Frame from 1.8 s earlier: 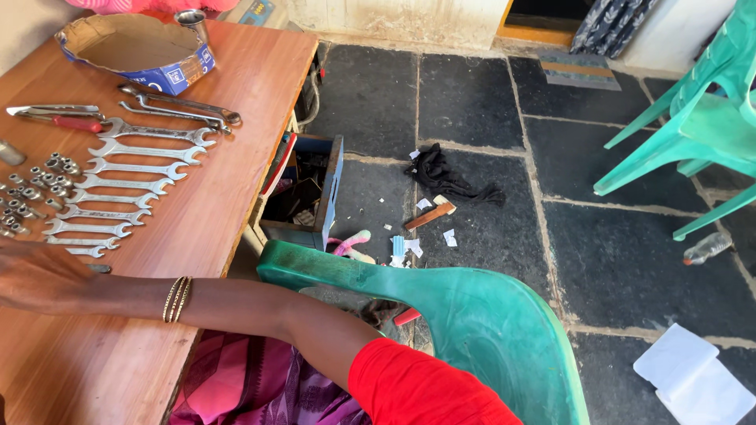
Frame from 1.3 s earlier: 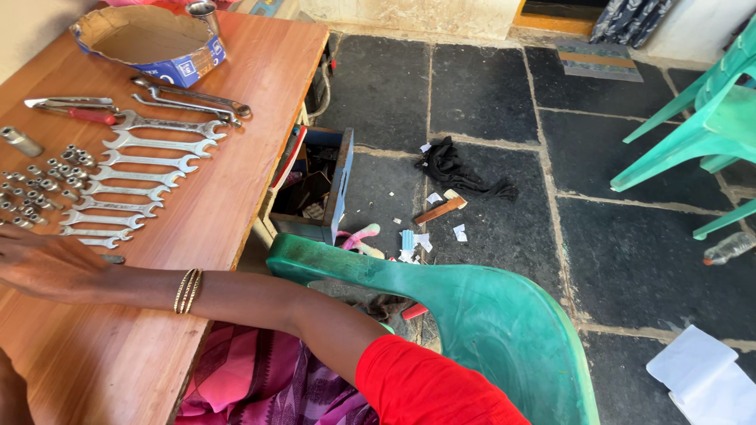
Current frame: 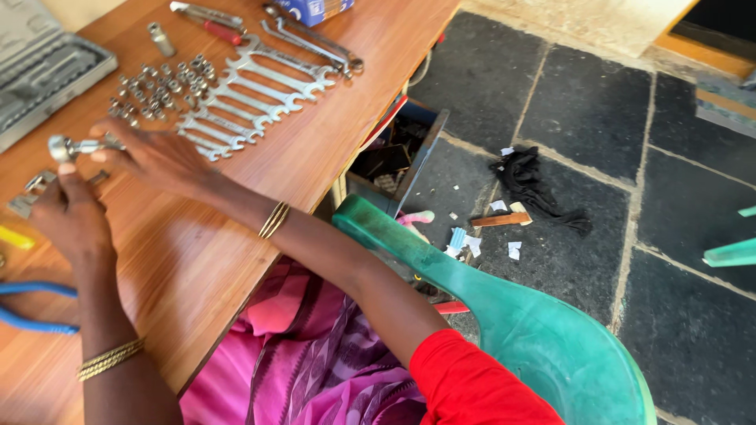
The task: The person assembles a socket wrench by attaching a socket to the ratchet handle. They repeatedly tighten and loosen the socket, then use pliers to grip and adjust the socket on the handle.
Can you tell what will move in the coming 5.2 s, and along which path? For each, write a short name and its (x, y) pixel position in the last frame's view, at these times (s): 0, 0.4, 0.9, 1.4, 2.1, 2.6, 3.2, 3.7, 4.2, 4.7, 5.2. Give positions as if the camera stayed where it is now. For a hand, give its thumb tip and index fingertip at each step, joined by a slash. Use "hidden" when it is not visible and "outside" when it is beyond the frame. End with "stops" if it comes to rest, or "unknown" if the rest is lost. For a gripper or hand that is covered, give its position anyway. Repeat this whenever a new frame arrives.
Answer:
chrome ratchet handle: (61, 153) (59, 143) (54, 150) (60, 144) (57, 139) (60, 142) outside (21, 140) (48, 135) stops
long chrome socket: (94, 146) (93, 138) (69, 146) (79, 144) (72, 139) (101, 142) (99, 146) (100, 133) (85, 131) stops
left hand: (65, 172)/(98, 194) (71, 168)/(81, 181) (56, 161)/(76, 182) (62, 157)/(85, 180) (58, 155)/(85, 181) (62, 158)/(71, 182) (9, 162)/(17, 170) (26, 162)/(50, 177) (52, 154)/(76, 170) (54, 155)/(76, 174) (64, 154)/(77, 172)
right hand: (106, 156)/(107, 132) (111, 141)/(90, 121) (75, 153)/(72, 136) (74, 156)/(77, 135) (70, 147)/(76, 129) (91, 127)/(115, 157) (83, 130)/(112, 156) (85, 144)/(88, 130) (73, 144)/(72, 128) (72, 149)/(69, 130) (76, 146)/(76, 127)

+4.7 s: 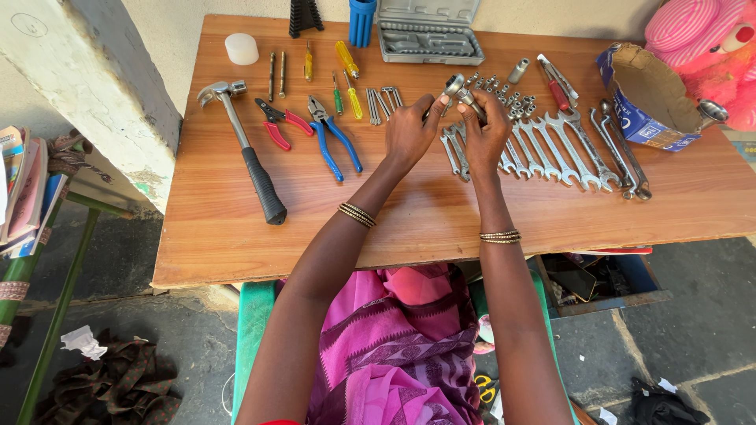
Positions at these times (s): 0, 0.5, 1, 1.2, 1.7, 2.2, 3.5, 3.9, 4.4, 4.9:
long chrome socket: (471, 102) (474, 103) (467, 105) (465, 106) (460, 100) (454, 95) (459, 101) (460, 98) (469, 102) (462, 116)
right hand: (457, 104)/(467, 94) (459, 104)/(471, 96) (457, 107)/(469, 96) (459, 108)/(463, 106) (470, 99)/(461, 103) (454, 100)/(460, 94) (460, 103)/(461, 92) (460, 102)/(461, 89) (456, 102)/(466, 91) (474, 101)/(459, 123)

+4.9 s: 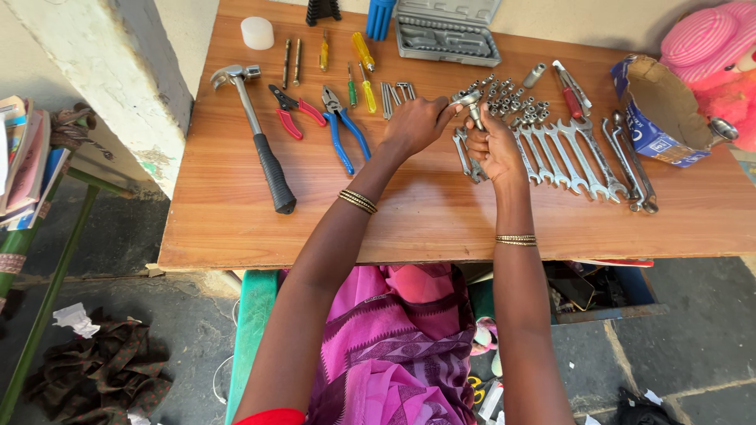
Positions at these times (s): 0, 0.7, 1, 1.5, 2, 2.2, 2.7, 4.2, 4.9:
chrome ratchet handle: (463, 98) (451, 80) (462, 85) (462, 86) (462, 88) (460, 88) (455, 91) (437, 78) (439, 79)
long chrome socket: (476, 116) (480, 100) (483, 98) (482, 97) (478, 96) (476, 98) (465, 102) (460, 91) (464, 93)
left hand: (457, 104)/(442, 109) (443, 93)/(439, 91) (456, 98)/(452, 98) (457, 99)/(450, 99) (456, 101)/(450, 99) (457, 101)/(451, 99) (447, 103)/(442, 97) (431, 90)/(428, 84) (431, 93)/(430, 90)
right hand: (489, 101)/(472, 123) (468, 101)/(481, 87) (471, 102)/(482, 85) (471, 103)/(483, 85) (472, 103)/(482, 87) (471, 105)/(481, 86) (471, 100)/(464, 113) (464, 109)/(461, 110) (471, 112)/(466, 114)

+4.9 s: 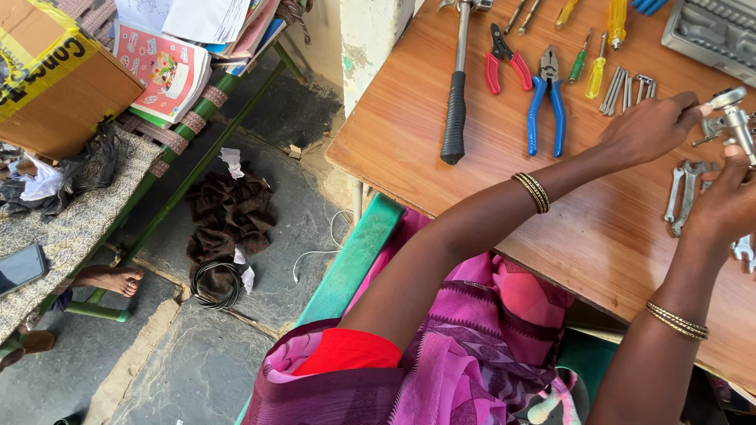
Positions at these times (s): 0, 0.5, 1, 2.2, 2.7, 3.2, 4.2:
chrome ratchet handle: (722, 100) (724, 101) (727, 102) (701, 50) (708, 73) (713, 90) (697, 41)
long chrome socket: (742, 132) (745, 134) (748, 137) hidden outside (746, 123) outside
left hand: (698, 113)/(694, 108) (703, 111)/(695, 110) (708, 112)/(696, 113) (687, 66)/(681, 69) (703, 85)/(693, 82) (713, 105)/(701, 85) (701, 56)/(683, 47)
right hand: (734, 159)/(723, 158) (735, 155)/(744, 152) (740, 152)/(749, 153) outside outside (749, 139)/outside outside/(749, 164)

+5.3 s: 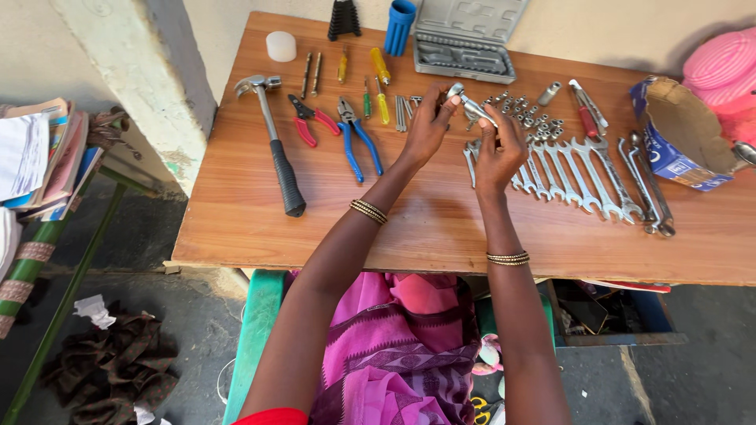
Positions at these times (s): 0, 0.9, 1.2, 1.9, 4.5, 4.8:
left hand: (458, 98)/(454, 87) (467, 102)/(464, 83) (468, 107)/(464, 86) (470, 113)/(467, 88) unknown

